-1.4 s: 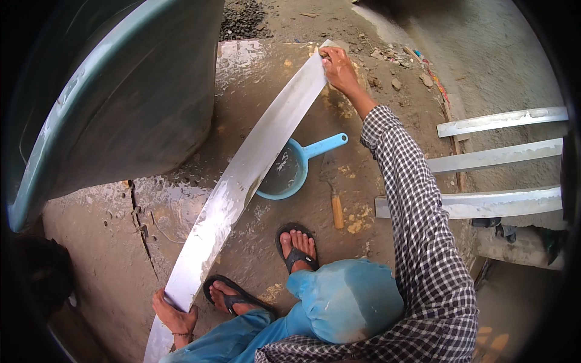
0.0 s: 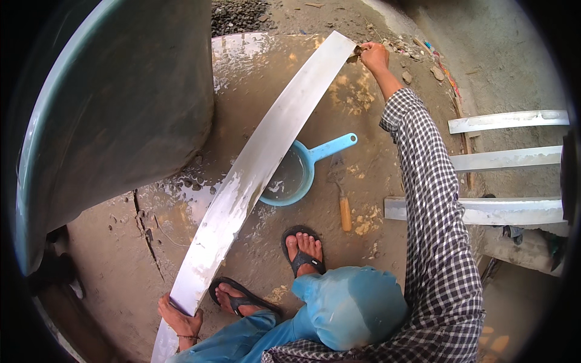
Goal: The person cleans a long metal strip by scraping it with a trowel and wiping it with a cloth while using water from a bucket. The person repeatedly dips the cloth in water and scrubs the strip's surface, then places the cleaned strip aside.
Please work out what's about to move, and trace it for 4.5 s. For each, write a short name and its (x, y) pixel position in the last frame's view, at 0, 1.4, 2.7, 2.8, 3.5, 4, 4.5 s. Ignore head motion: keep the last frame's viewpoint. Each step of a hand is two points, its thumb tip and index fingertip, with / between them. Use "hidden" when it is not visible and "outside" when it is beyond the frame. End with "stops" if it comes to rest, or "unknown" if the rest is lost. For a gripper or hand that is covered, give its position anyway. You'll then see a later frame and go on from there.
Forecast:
long silver metal strip: (227, 211) (218, 222) (224, 226) (224, 225) (220, 227) (223, 213) (202, 205)
brown wet cloth: (355, 54) (264, 153) (280, 154) (254, 192) (263, 177) (317, 89) (268, 167)
left hand: (195, 311)/(168, 292) (216, 266)/(186, 243) (207, 285)/(179, 266) (207, 285)/(179, 266) (211, 283)/(179, 265) (202, 289)/(176, 265) (177, 295)/(174, 274)
right hand: (365, 50)/(362, 45) (284, 169)/(273, 166) (287, 182)/(277, 179) (272, 203)/(262, 204) (277, 199)/(268, 197) (329, 102)/(323, 99) (282, 173)/(273, 168)

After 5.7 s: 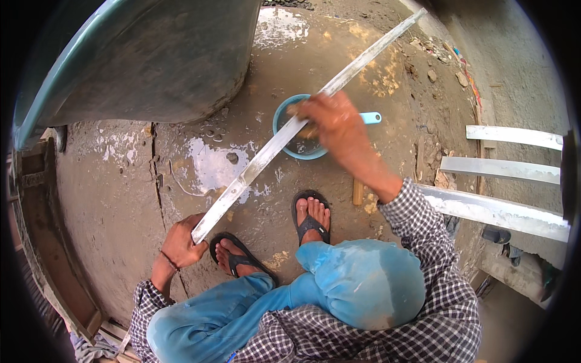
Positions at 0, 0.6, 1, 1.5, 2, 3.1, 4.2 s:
long silver metal strip: (254, 168) (268, 149) (269, 151) (264, 152) (269, 140) (260, 154) (274, 154)
brown wet cloth: (303, 118) (366, 58) (345, 82) (389, 32) (409, 54) (335, 89) (342, 82)
left hand: (202, 243)/(207, 216) (199, 245)/(204, 219) (200, 243)/(206, 215) (199, 246)/(204, 218) (225, 209)/(230, 184) (215, 218)/(216, 202) (219, 222)/(221, 194)
right hand: (308, 127)/(297, 117) (356, 70)/(353, 60) (345, 90)/(343, 76) (394, 36)/(388, 32) (415, 51)/(409, 46) (353, 98)/(346, 80) (353, 99)/(343, 86)

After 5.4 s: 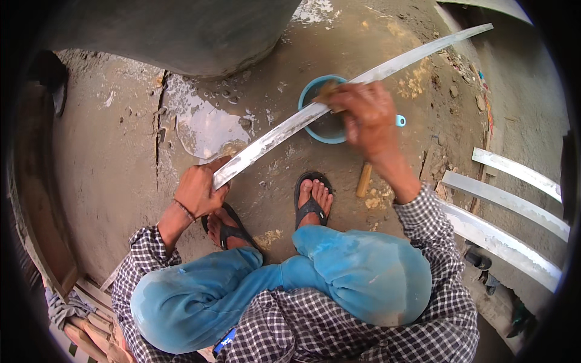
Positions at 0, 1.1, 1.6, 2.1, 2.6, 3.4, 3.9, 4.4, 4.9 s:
long silver metal strip: (271, 140) (300, 98) (301, 98) (299, 100) (274, 72) (239, 106) (230, 116) (233, 117) (209, 141)
brown wet cloth: (330, 94) (376, 40) (386, 35) (402, 34) (371, 18) (337, 38) (303, 56) (288, 65) (272, 83)
left hand: (221, 186)/(227, 159) (223, 160)/(196, 158) (219, 163)/(191, 167) (208, 174)/(184, 177) (257, 94)/(238, 86) (202, 151)/(190, 144) (204, 151)/(192, 146) (208, 152)/(196, 146) (180, 180)/(167, 177)
right hand: (339, 112)/(322, 106) (385, 54)/(376, 42) (404, 40)/(394, 28) (417, 46)/(410, 31) (366, 35)/(354, 20) (329, 48)/(327, 41) (300, 60)/(298, 60) (287, 72)/(279, 69) (269, 87)/(261, 85)

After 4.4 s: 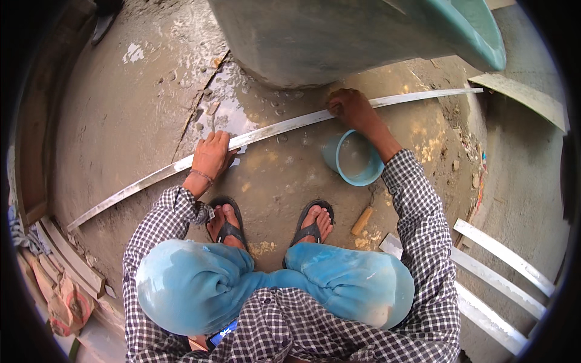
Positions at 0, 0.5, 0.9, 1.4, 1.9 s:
long silver metal strip: (271, 130) (241, 143) (248, 141) (257, 145) (272, 137)
brown wet cloth: (334, 103) (318, 114) (213, 145) (272, 136) (378, 123)
left hand: (233, 151)/(224, 142) (195, 167)/(182, 159) (192, 170)/(182, 160) (182, 177)/(184, 158) (181, 186)/(181, 157)
right hand: (331, 109)/(325, 104) (314, 117)/(307, 112) (233, 146)/(228, 145) (276, 140)/(275, 138) (375, 124)/(376, 119)

